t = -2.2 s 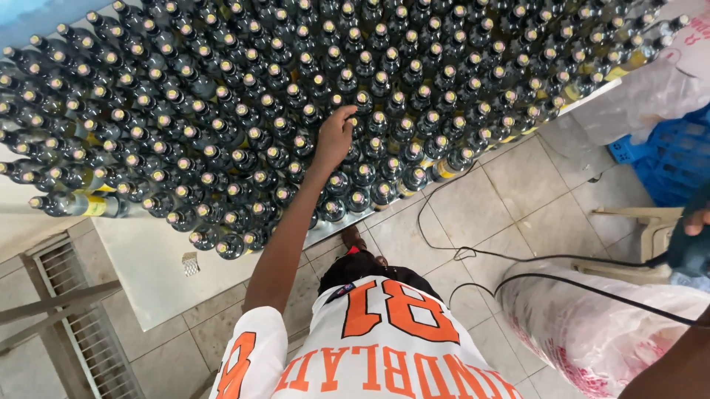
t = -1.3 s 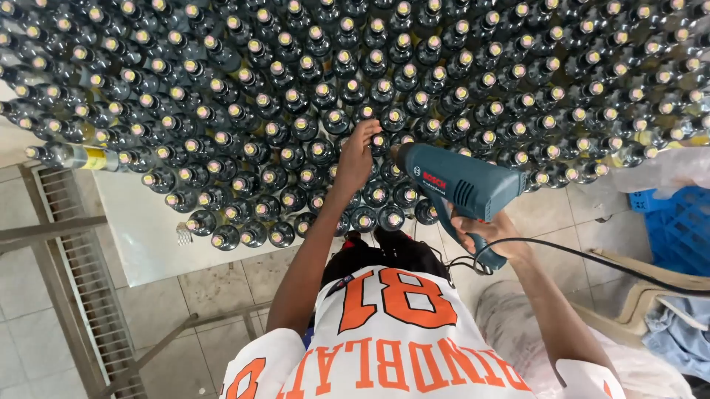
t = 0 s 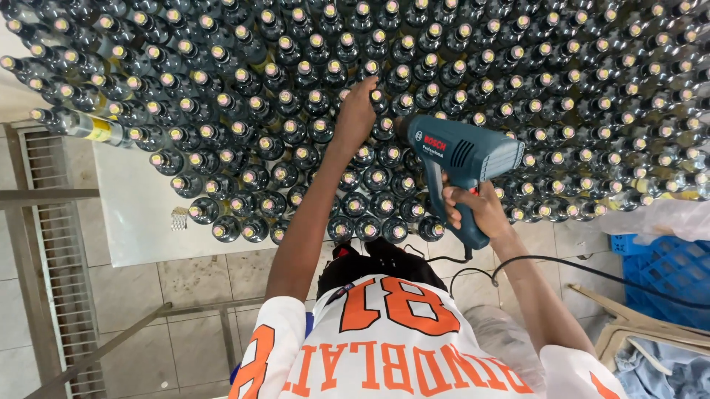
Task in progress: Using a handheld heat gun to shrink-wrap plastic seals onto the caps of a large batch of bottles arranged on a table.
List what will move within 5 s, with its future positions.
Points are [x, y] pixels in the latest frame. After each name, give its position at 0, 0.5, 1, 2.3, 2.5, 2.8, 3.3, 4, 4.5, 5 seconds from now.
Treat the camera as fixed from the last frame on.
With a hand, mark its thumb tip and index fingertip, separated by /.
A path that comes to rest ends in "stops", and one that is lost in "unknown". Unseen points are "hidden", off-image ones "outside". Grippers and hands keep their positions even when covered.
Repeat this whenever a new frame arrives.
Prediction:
blue Bosch heat gun: [463, 156] [445, 125] [586, 94] outside outside outside outside outside outside outside
left hand: [366, 99]/[375, 76] [365, 97]/[371, 70] [425, 152]/[437, 142] [534, 156]/[538, 155] [529, 170]/[534, 169] [509, 174]/[511, 173] [491, 178]/[497, 173] [475, 176]/[480, 172] [466, 178]/[473, 172] [458, 180]/[465, 173]
right hand: [446, 193]/[441, 180] [431, 164]/[427, 158] [562, 146]/[553, 130] outside outside outside outside outside outside outside

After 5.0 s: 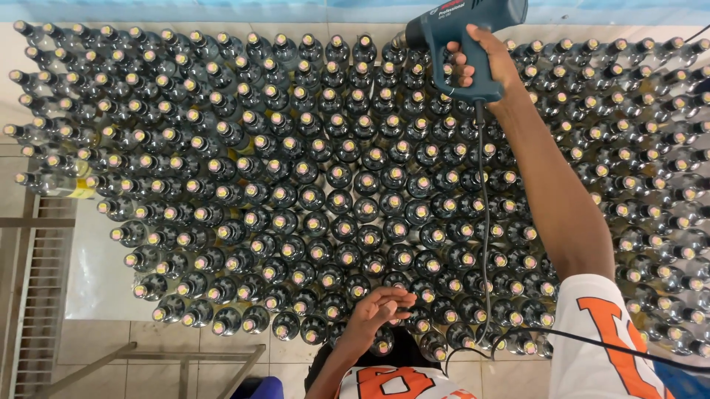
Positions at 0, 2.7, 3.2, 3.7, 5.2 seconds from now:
blue Bosch heat gun: [461, 29] hidden hidden hidden [691, 119]
left hand: [392, 304]/[406, 293] [349, 316]/[349, 303] [342, 307]/[344, 294] [338, 308]/[339, 295] [530, 100]/[538, 76]

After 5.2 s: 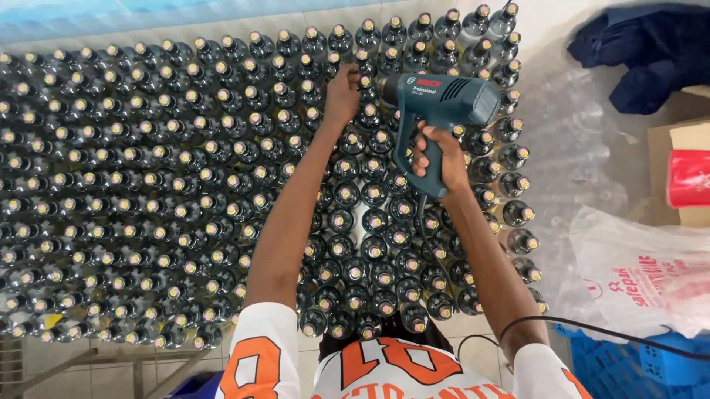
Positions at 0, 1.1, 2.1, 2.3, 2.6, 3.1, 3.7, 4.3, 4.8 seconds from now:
blue Bosch heat gun: [437, 106] outside [618, 42] [611, 40] [611, 45] outside outside outside outside
left hand: [353, 92]/[357, 67] [415, 75]/[426, 57] [475, 46]/[469, 24] [474, 47]/[467, 25] [465, 46]/[467, 11] [460, 101]/[459, 66] [416, 361]/[425, 337] outside outside
right hand: [428, 129]/[419, 126] outside [607, 63]/[592, 70] [599, 64]/[585, 70] [594, 74]/[584, 85] outside outside outside outside

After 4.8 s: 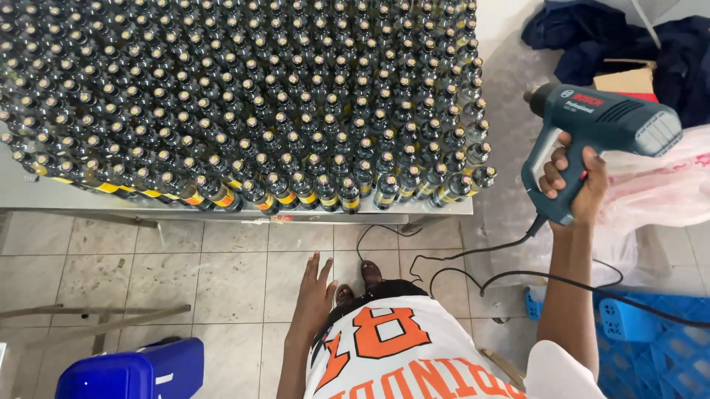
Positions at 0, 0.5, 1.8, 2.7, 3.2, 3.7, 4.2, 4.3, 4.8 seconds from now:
blue Bosch heat gun: [593, 127] [510, 53] [468, 125] [521, 249] [564, 269] [505, 250] [342, 216] [326, 211] [246, 189]
left hand: [335, 282]/[331, 260] [351, 256]/[346, 241] [319, 315]/[318, 299] [265, 386]/[266, 366] [268, 371]/[269, 352] [252, 392]/[254, 374] outside outside [194, 379]/[195, 364]
right hand: [588, 151]/[561, 138] [519, 52]/[497, 56] [489, 139]/[461, 145] [514, 270]/[504, 259] [553, 289]/[546, 276] [492, 269]/[485, 259] [344, 241]/[337, 238] [328, 235]/[321, 232] [252, 217]/[246, 215]

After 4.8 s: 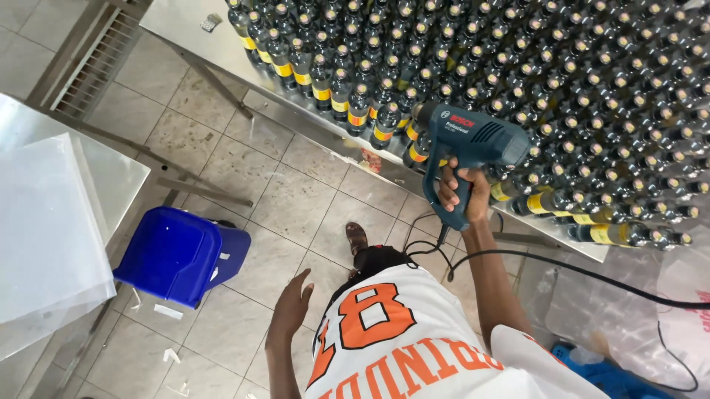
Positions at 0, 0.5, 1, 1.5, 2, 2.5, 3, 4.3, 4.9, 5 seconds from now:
blue Bosch heat gun: [470, 142] [499, 103] [654, 186] outside outside outside outside outside outside outside
left hand: [311, 285]/[308, 271] [305, 247]/[305, 236] [312, 149]/[319, 143] [449, 61]/[458, 71] [531, 43]/[548, 3] [594, 2]/outside outside outside outside outside
right hand: [460, 172]/[453, 166] [472, 139]/[469, 127] [608, 201]/[607, 194] outside outside outside outside outside outside outside

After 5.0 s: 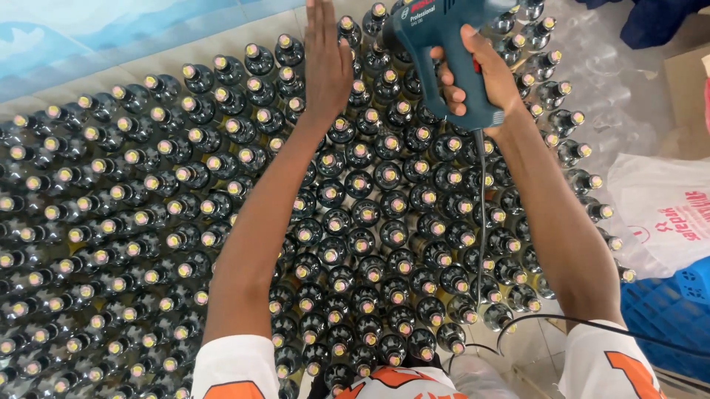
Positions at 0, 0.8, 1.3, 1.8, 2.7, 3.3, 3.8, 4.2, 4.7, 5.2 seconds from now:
blue Bosch heat gun: [449, 27] [509, 20] outside outside outside outside [667, 4] outside outside outside
left hand: [341, 36]/[328, 0] [379, 28]/outside [390, 26]/outside [386, 27]/outside unknown
right hand: [472, 37]/[433, 52] [537, 27]/[489, 49] [538, 13]/[492, 19] [511, 12]/[466, 23] outside/[527, 8] [567, 2]/[516, 10] [687, 37]/[617, 36] outside outside outside

